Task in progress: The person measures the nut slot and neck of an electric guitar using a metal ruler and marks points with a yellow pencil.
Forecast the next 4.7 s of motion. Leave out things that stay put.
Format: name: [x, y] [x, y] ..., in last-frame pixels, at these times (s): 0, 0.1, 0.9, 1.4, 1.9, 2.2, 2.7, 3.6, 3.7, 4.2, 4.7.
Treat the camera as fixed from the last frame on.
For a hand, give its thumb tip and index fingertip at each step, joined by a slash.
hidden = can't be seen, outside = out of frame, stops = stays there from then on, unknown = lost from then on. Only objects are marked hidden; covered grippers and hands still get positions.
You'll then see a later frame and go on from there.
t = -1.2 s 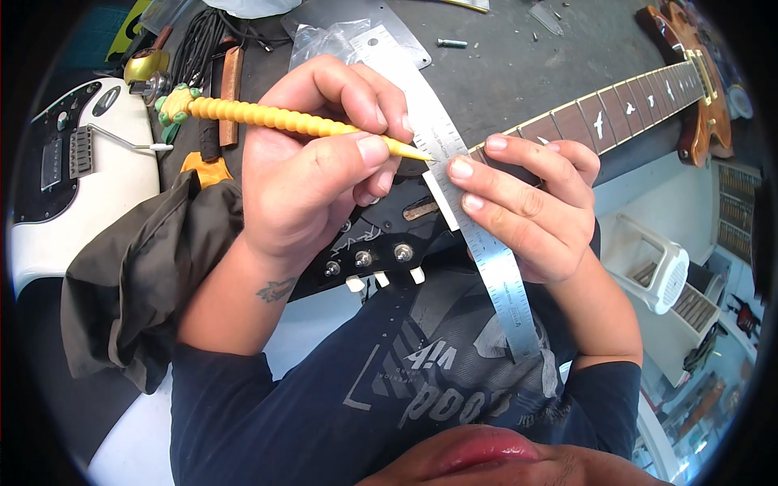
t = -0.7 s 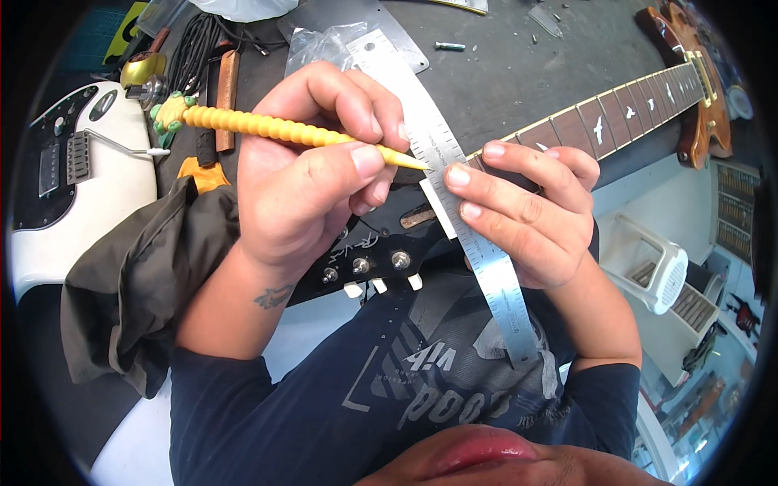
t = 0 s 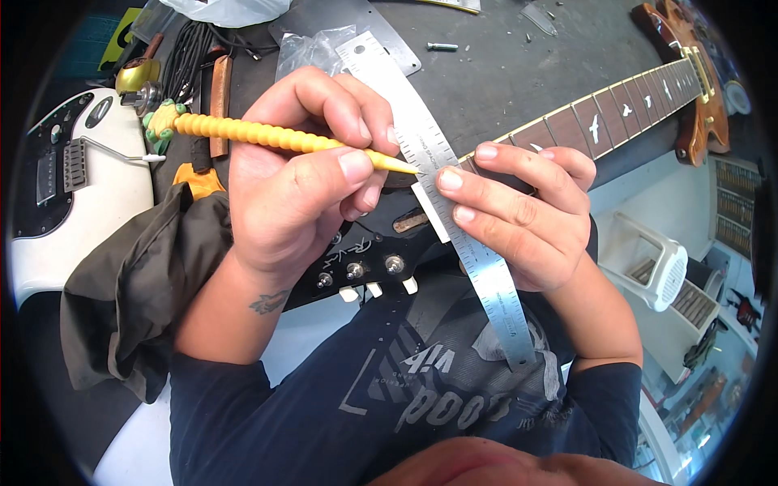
yellow ribbed pencil with turtle topper: hidden hidden [293, 134] [284, 131] [340, 144] [348, 143] [356, 145] [327, 132] [325, 131] [317, 126] [316, 127]
metal ruler: [452, 197] [452, 196] [455, 193] [449, 193] [484, 201] [491, 204] [496, 207] [489, 201] [489, 201] stops
right hand: [467, 217]/[471, 213] [467, 216]/[471, 213] [471, 217]/[474, 210] [464, 215]/[469, 204] [504, 225]/[503, 215] [509, 229]/[515, 227] [514, 230]/[519, 229] [507, 224]/[510, 223] stops

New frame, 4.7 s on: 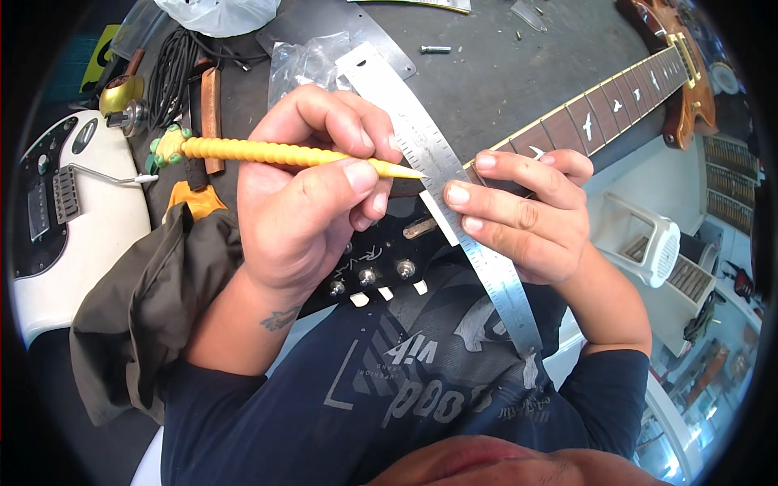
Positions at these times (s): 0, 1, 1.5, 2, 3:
yellow ribbed pencil with turtle topper: [287, 154] [283, 145] [276, 143] [266, 138] [204, 2]
metal ruler: [456, 197] [447, 191] [443, 189] [436, 187] [438, 206]
left hand: [358, 167]/[353, 138] [342, 157]/[340, 126] [333, 153]/[336, 123] [323, 145]/[325, 120] [274, 1]/outside
right hand: [476, 222]/[477, 220] [468, 215]/[468, 210] [464, 215]/[463, 207] [458, 209]/[457, 203] [446, 210]/[448, 208]

